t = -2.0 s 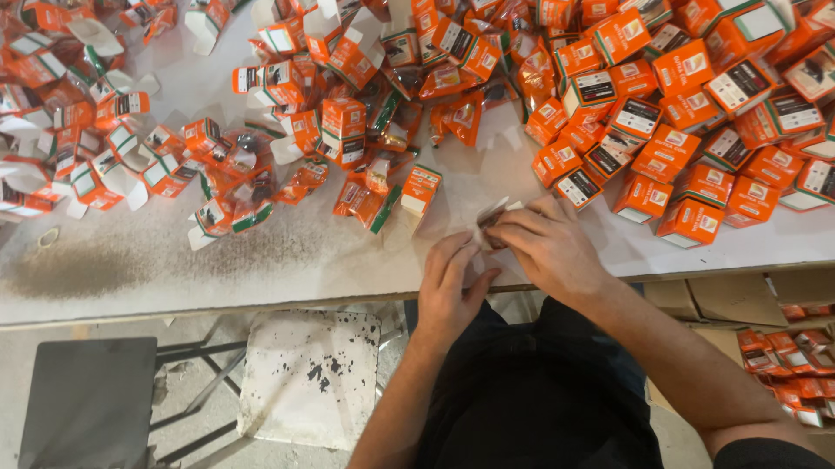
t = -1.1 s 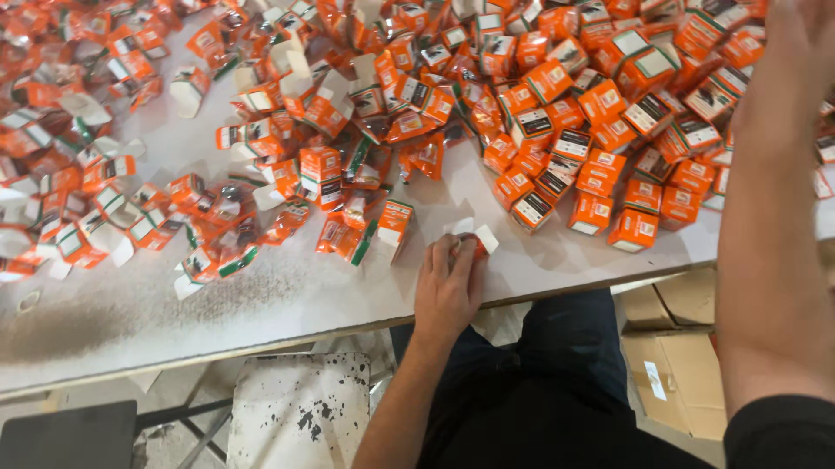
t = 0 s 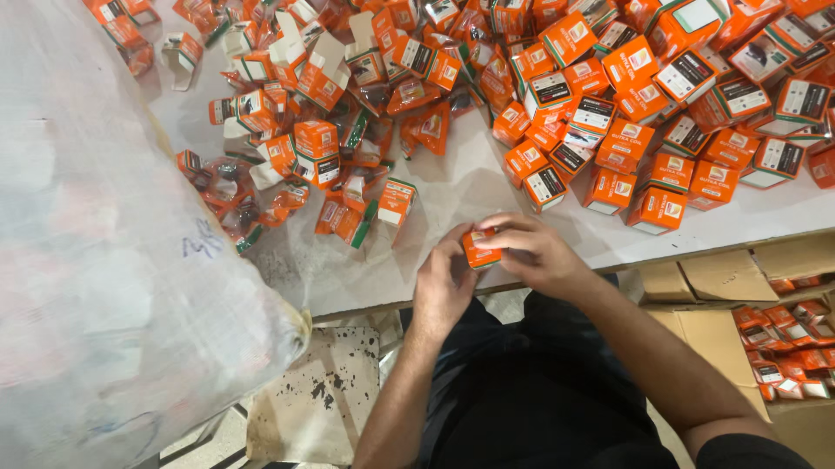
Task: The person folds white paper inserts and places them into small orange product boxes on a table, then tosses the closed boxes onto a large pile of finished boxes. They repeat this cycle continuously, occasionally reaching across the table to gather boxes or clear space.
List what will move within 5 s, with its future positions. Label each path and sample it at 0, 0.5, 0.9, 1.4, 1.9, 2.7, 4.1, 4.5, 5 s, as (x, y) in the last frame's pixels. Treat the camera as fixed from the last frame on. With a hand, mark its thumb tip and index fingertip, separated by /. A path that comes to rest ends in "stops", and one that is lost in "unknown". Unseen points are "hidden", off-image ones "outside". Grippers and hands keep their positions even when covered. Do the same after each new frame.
small orange product box: (480, 248) (480, 243) (502, 192) hidden hidden (505, 189) stops
small orange product box: (395, 203) (395, 203) (395, 203) (395, 203) (395, 203) (395, 203) (395, 248) (407, 253) (469, 236)
orange and green plastic packet: hidden hidden hidden hidden hidden (390, 220) (418, 196) (451, 244) (527, 251)
bunch of open orange boxes and packets: hidden hidden outside (239, 12) outside hidden hidden hidden hidden
left hand: (483, 264)/(461, 244) (489, 263)/(475, 247) (318, 61)/(280, 36) outside (353, 3)/(354, 7) (252, 213)/(233, 205) (415, 264)/(401, 256) (429, 264)/(402, 245) (483, 267)/(455, 227)
right hand: (502, 260)/(480, 244) (490, 260)/(482, 243) (515, 236)/(506, 200) (504, 212)/(501, 182) unknown

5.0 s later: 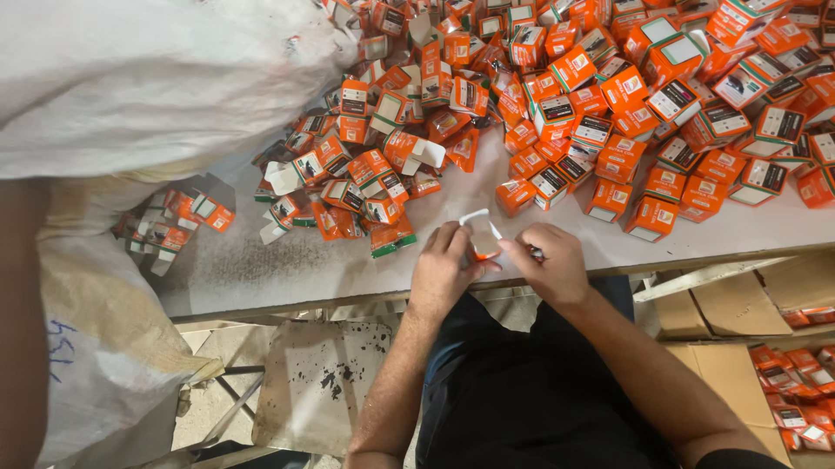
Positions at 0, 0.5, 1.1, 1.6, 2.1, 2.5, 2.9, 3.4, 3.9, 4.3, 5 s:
small orange product box: (481, 240) (487, 244) (475, 230) (476, 236) (480, 235) (483, 233) (482, 229) (483, 241) (483, 246) (489, 243) (561, 253)
orange and green plastic packet: (534, 253) (520, 234) (508, 246) (479, 239) (480, 240) (487, 238) hidden hidden hidden hidden hidden
left hand: (493, 269)/(469, 229) (464, 264)/(471, 245) (484, 252)/(465, 221) (489, 258)/(468, 218) (490, 261)/(468, 230) (487, 263)/(480, 238) (488, 263)/(480, 241) (483, 269)/(478, 251) (482, 267)/(463, 238) (483, 275)/(485, 256) (396, 251)/(389, 233)
right hand: (504, 242)/(520, 243) (501, 226)/(503, 219) (509, 257)/(511, 217) (481, 239)/(483, 225) (494, 254)/(489, 240) (505, 256)/(499, 224) (492, 255)/(485, 238) (494, 252)/(495, 231) (489, 258)/(480, 239) (502, 261)/(487, 246) (567, 271)/(567, 245)

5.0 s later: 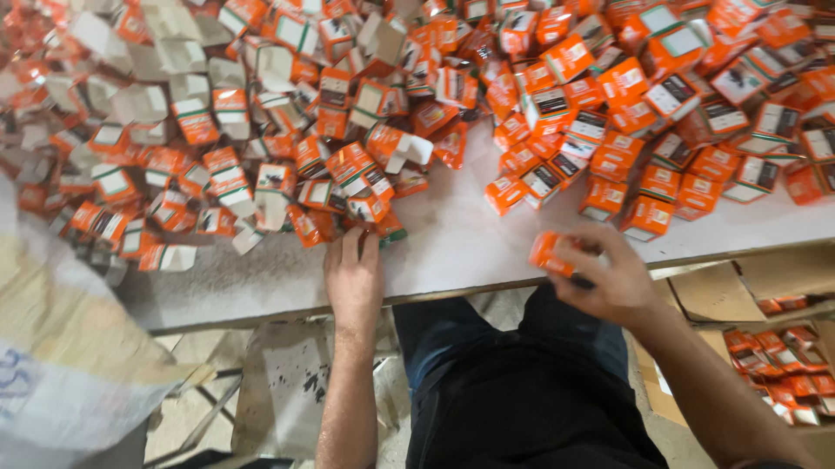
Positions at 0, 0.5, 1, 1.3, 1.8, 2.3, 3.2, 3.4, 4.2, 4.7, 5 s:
small orange product box: (555, 254) (646, 215) hidden hidden hidden hidden hidden hidden hidden hidden hidden
small orange product box: (357, 172) (357, 172) (344, 168) (412, 185) (470, 258) (481, 243) (488, 238) (486, 239) (490, 231) (496, 245) (495, 258)
orange and green plastic packet: (385, 231) (470, 227) (482, 278) (512, 257) hidden hidden (497, 231) (493, 248) hidden hidden hidden
left hand: (380, 252)/(373, 233) (464, 241)/(456, 228) (347, 183)/(363, 152) (430, 216)/(393, 177) (456, 272)/(459, 255) (488, 265)/(474, 235) (492, 267)/(480, 239) (495, 267)/(476, 237) (487, 268)/(486, 241) (493, 272)/(489, 253) (490, 273)/(468, 255)
right hand: (559, 271)/(560, 245) (596, 232)/(610, 196) (469, 289)/(477, 264) (501, 256)/(491, 240) (494, 247)/(495, 236) (502, 231)/(505, 217) (501, 263)/(493, 236) (495, 248)/(491, 237) (489, 260)/(487, 232) (501, 253)/(498, 232) (504, 276)/(494, 252)

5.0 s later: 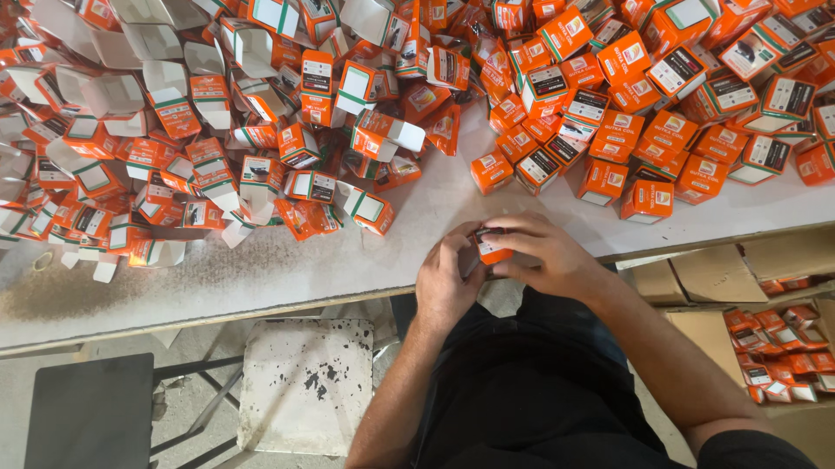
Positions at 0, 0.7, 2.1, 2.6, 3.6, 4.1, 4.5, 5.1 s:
small orange product box: (492, 246) (511, 242) (573, 185) stops
small orange product box: (369, 211) (369, 211) (413, 244) (477, 249) (483, 232) stops
orange and green plastic packet: hidden hidden (480, 237) (511, 234) (496, 234) (487, 232) (483, 238) (492, 230)
left hand: (487, 261)/(464, 243) (474, 274)/(475, 252) (438, 265)/(419, 227) (476, 273)/(474, 243) (488, 260)/(474, 212) (490, 257)/(475, 216) (493, 259)/(480, 224) (484, 262)/(485, 231)
right hand: (501, 264)/(490, 240) (526, 252)/(516, 237) (483, 245)/(471, 225) (493, 234)/(495, 217) (496, 253)/(509, 229) (504, 257)/(492, 227) (490, 243)/(488, 226) (512, 244)/(511, 211)

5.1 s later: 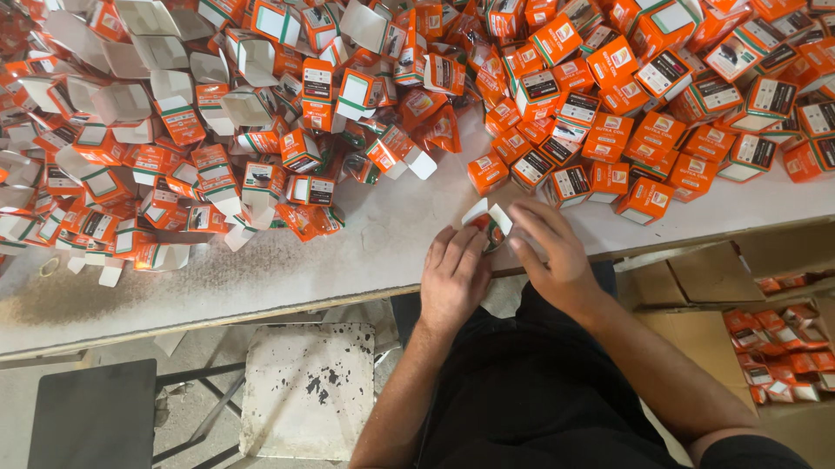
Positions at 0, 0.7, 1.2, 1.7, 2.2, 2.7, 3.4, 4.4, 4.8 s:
small orange product box: (311, 189) (311, 189) (311, 189) (311, 189) (311, 189) (305, 194) (394, 225) (469, 243) (466, 225)
orange and green plastic packet: (311, 220) (311, 220) (311, 220) (311, 220) (359, 229) (456, 253) (482, 253) (517, 222) (713, 57)
left hand: (482, 263)/(482, 232) (484, 261)/(464, 243) (489, 267)/(472, 244) (464, 269)/(462, 251) (360, 237)/(353, 228) (340, 196)/(310, 183) (414, 249)/(413, 212) (484, 260)/(467, 243) (482, 242)/(459, 198)
right hand: (509, 244)/(507, 212) (498, 261)/(486, 234) (492, 259)/(486, 241) (506, 258)/(489, 239) (512, 207)/(513, 175) (452, 256)/(452, 243) (469, 255)/(458, 225) (518, 215)/(521, 196) (701, 75)/(750, 29)

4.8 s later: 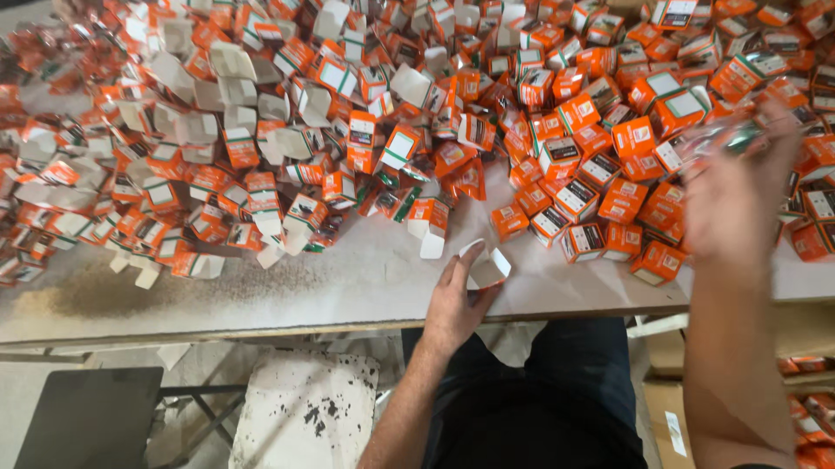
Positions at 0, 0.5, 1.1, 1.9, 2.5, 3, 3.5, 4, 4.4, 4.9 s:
small orange product box: (484, 267) (483, 268) (487, 269) (488, 263) (492, 268) (493, 282) (486, 280) (511, 271) (513, 169) (513, 169)
small orange product box: (428, 221) (428, 221) (428, 221) (428, 221) (428, 221) (428, 221) (428, 221) (428, 221) (429, 235) (429, 261)
orange and green plastic packet: (722, 141) (487, 277) (486, 269) hidden hidden hidden hidden hidden hidden hidden
left hand: (498, 287)/(479, 242) (499, 291)/(484, 253) (493, 304)/(477, 267) (496, 285)/(491, 266) (483, 284)/(489, 271) (487, 298)/(485, 272) (485, 297)/(487, 280) (467, 306)/(478, 281) (432, 247)/(433, 229) (414, 281)/(417, 272)
right hand: (711, 155)/(756, 120) (494, 279)/(487, 263) (491, 304)/(484, 270) (513, 288)/(504, 263) (502, 288)/(492, 265) (494, 301)/(491, 269) (495, 299)/(487, 277) (520, 290)/(520, 274) (483, 230)/(483, 209) (478, 254)/(478, 245)

